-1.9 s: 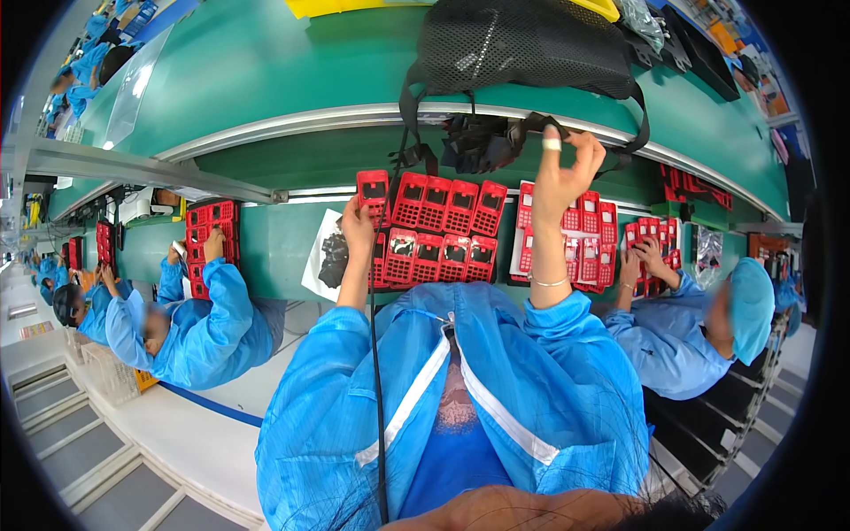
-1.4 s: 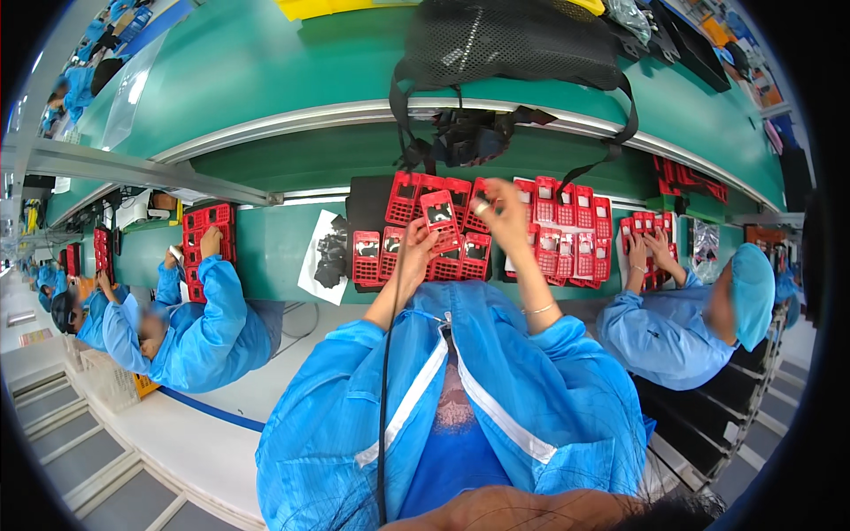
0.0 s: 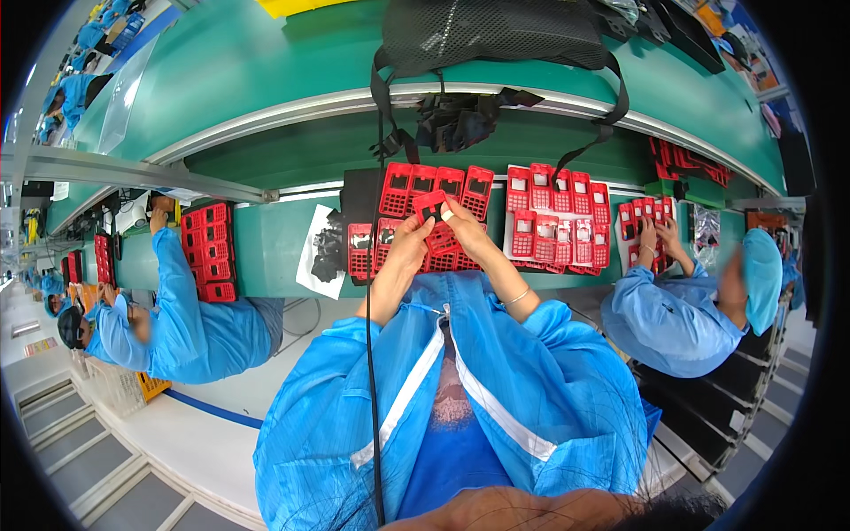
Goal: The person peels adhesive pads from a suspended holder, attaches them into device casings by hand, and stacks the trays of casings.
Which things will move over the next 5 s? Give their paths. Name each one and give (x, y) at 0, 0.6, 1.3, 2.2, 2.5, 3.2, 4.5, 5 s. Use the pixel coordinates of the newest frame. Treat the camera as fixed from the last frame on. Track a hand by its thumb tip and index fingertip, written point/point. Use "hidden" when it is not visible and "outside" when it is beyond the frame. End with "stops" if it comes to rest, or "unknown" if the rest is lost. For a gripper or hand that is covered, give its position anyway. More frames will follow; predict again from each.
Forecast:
red device casing: (434, 218) (425, 212) (370, 182) (363, 181) stops
red device casing: (469, 242) (469, 242) (469, 242) (469, 246) (473, 248) (471, 223) (457, 237) (466, 248)
left hand: (430, 217)/(435, 207) (423, 214)/(428, 206) (368, 180)/(361, 167) (358, 241)/(350, 225) (414, 236)/(412, 219) (468, 245)/(467, 216) (457, 239)/(460, 223) (465, 247)/(459, 222)
right hand: (442, 205)/(430, 194) (436, 212)/(440, 207) (521, 110)/(535, 118) (473, 237)/(486, 226) (483, 241)/(485, 224) (478, 220)/(482, 196) (462, 235)/(467, 227) (519, 176)/(527, 176)

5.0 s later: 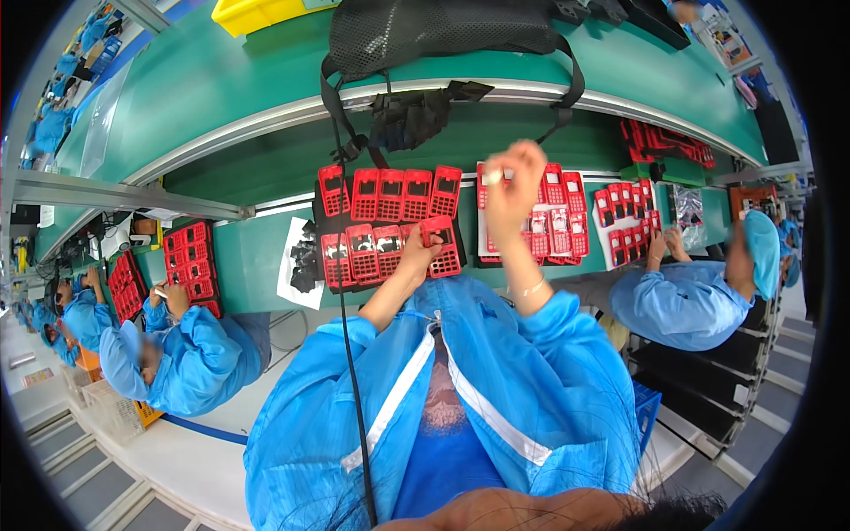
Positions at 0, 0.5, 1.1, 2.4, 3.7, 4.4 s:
red device casing: (414, 245) (414, 245) (414, 245) (410, 227) (408, 240) (397, 242)
left hand: (440, 247)/(433, 222) (432, 259)/(430, 236) (407, 267)/(409, 253) (419, 249)/(416, 228) (406, 241)/(413, 231) (414, 240)/(410, 239)
right hand: (481, 168)/(488, 166) (476, 116)/(504, 93) (487, 135)/(508, 127) (418, 219)/(415, 204) (420, 224)/(414, 214) (417, 226)/(410, 218)

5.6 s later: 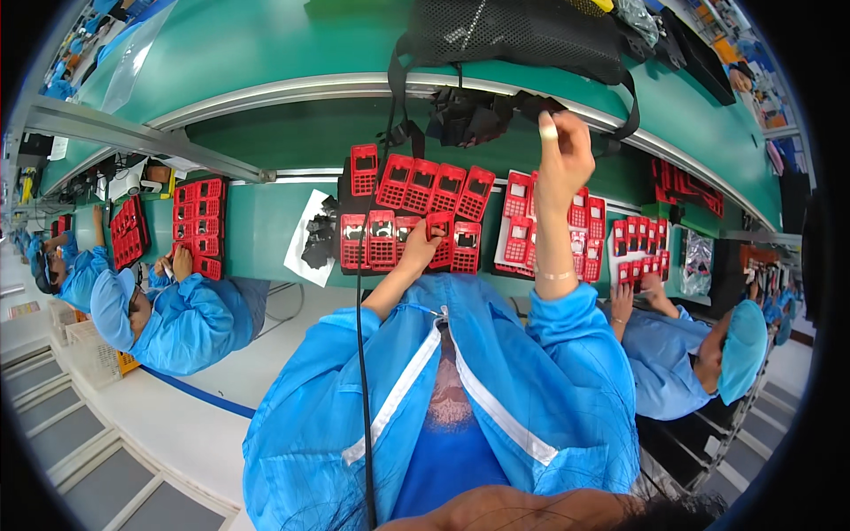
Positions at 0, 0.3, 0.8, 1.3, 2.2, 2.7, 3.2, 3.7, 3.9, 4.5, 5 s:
left hand: (438, 239)/(437, 220) (425, 248)/(424, 226) (390, 262)/(391, 247) (389, 252)/(389, 238) (423, 246)/(416, 223) (411, 239)/(414, 230) (412, 241)/(415, 232) (409, 243)/(401, 226) (405, 243)/(397, 223) (370, 262)/(373, 248) (368, 249)/(356, 231)
right hand: (542, 122)/(548, 129) (543, 111)/(567, 120) (411, 227)/(411, 224) (412, 222)/(412, 218) (420, 234)/(424, 199) (422, 224)/(416, 212) (422, 230)/(423, 229) (428, 236)/(429, 232) (511, 162)/(518, 163) (427, 194)/(430, 193) (381, 217)/(382, 214)

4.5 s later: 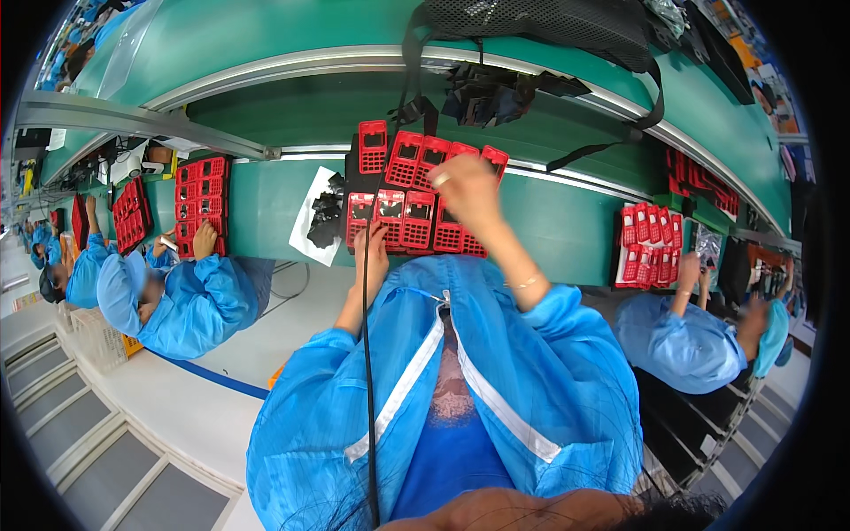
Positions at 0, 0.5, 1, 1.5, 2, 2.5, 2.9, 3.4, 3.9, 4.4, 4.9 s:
red device casing: (389, 216) (385, 222) (404, 206) (410, 207) (402, 210) (402, 208) (388, 217) (397, 212) stops
red device casing: (360, 216) (360, 216) (360, 216) (360, 216) (360, 216) (360, 216) (360, 216) (360, 216) (357, 217) (416, 209) (419, 210)
left hand: (382, 241)/(385, 227) (380, 228)/(368, 209) (411, 218)/(406, 206) (420, 223)/(410, 199) (400, 209)/(403, 195) (403, 210)/(407, 197) (388, 222)/(377, 201) (358, 228)/(340, 210) (349, 234)/(345, 220) (417, 234)/(410, 218) (419, 231)/(417, 213)
right hand: (444, 174)/(448, 173) (395, 196)/(396, 192) (406, 196)/(411, 173) (405, 208)/(412, 175) (414, 201)/(406, 188) (414, 202)/(419, 202) (475, 176)/(483, 176) (566, 99)/(577, 122) (408, 213)/(409, 201) (424, 198)/(427, 168) (421, 201)/(418, 188)

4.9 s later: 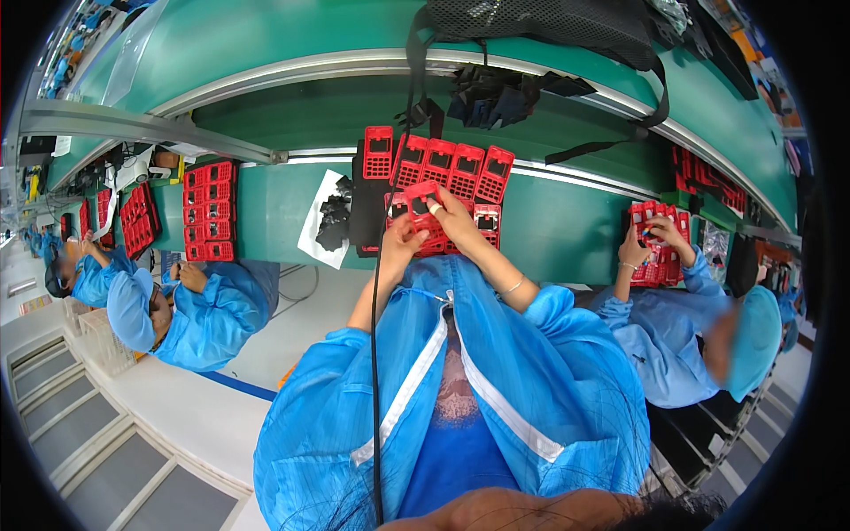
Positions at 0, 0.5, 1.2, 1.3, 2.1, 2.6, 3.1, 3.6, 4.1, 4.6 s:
red device casing: (377, 153) (377, 153) (377, 153) (377, 153) (377, 153) (377, 153) (510, 167) (534, 189) (537, 183) (537, 183)
red device casing: (486, 224) (486, 224) (486, 224) (486, 224) (486, 224) (486, 224) (583, 244) (598, 250) stops
red device casing: (463, 220) (463, 220) (463, 220) (463, 220) (463, 220) (463, 220) (569, 239) (582, 247) stops
red device casing: (432, 226) (432, 226) (432, 226) (432, 226) (432, 226) (432, 226) (544, 239) (562, 245) stops
red device casing: (396, 207) (396, 207) (396, 207) (396, 207) (396, 207) (396, 207) (529, 229) (545, 240) stops
red device casing: (425, 212) (420, 219) (412, 221) (411, 221) (363, 210) (374, 219) (491, 225) (523, 234) (527, 228) (527, 228)
black tray of red casings: (429, 196) (429, 196) (429, 196) (429, 196) (429, 196) (439, 200) (540, 212) (562, 223) stops
red device casing: hidden hidden hidden hidden hidden hidden hidden (481, 187) (480, 183) (460, 190)
left hand: (425, 232)/(422, 215) (415, 220)/(421, 207) (405, 224)/(409, 211) (406, 225)/(410, 212) (355, 210)/(348, 193) (368, 212)/(365, 202) (490, 224)/(485, 203) (523, 237)/(514, 220) (471, 228)/(477, 218) (473, 214)/(474, 194)
right hand: (426, 202)/(423, 189) (428, 206)/(421, 195) (416, 218)/(420, 210) (416, 219)/(421, 212) (546, 94)/(573, 92) (510, 198)/(516, 194) (590, 221)/(587, 219) (605, 227)/(612, 227) (494, 176)/(500, 175) (467, 187)/(470, 174)

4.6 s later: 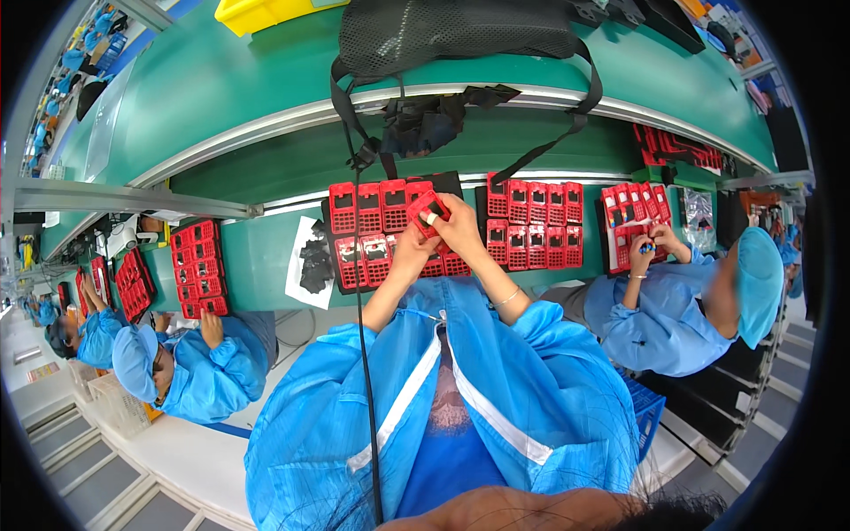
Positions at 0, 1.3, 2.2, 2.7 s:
red device casing: (428, 215) (430, 228) (448, 206) (448, 206)
left hand: (441, 236)/(438, 216) (427, 226)/(432, 215) (436, 211)/(431, 191) (405, 234)/(411, 222)
right hand: (429, 212)/(430, 199) (441, 226)/(441, 211) (498, 93)/(518, 88) (442, 194)/(442, 179)

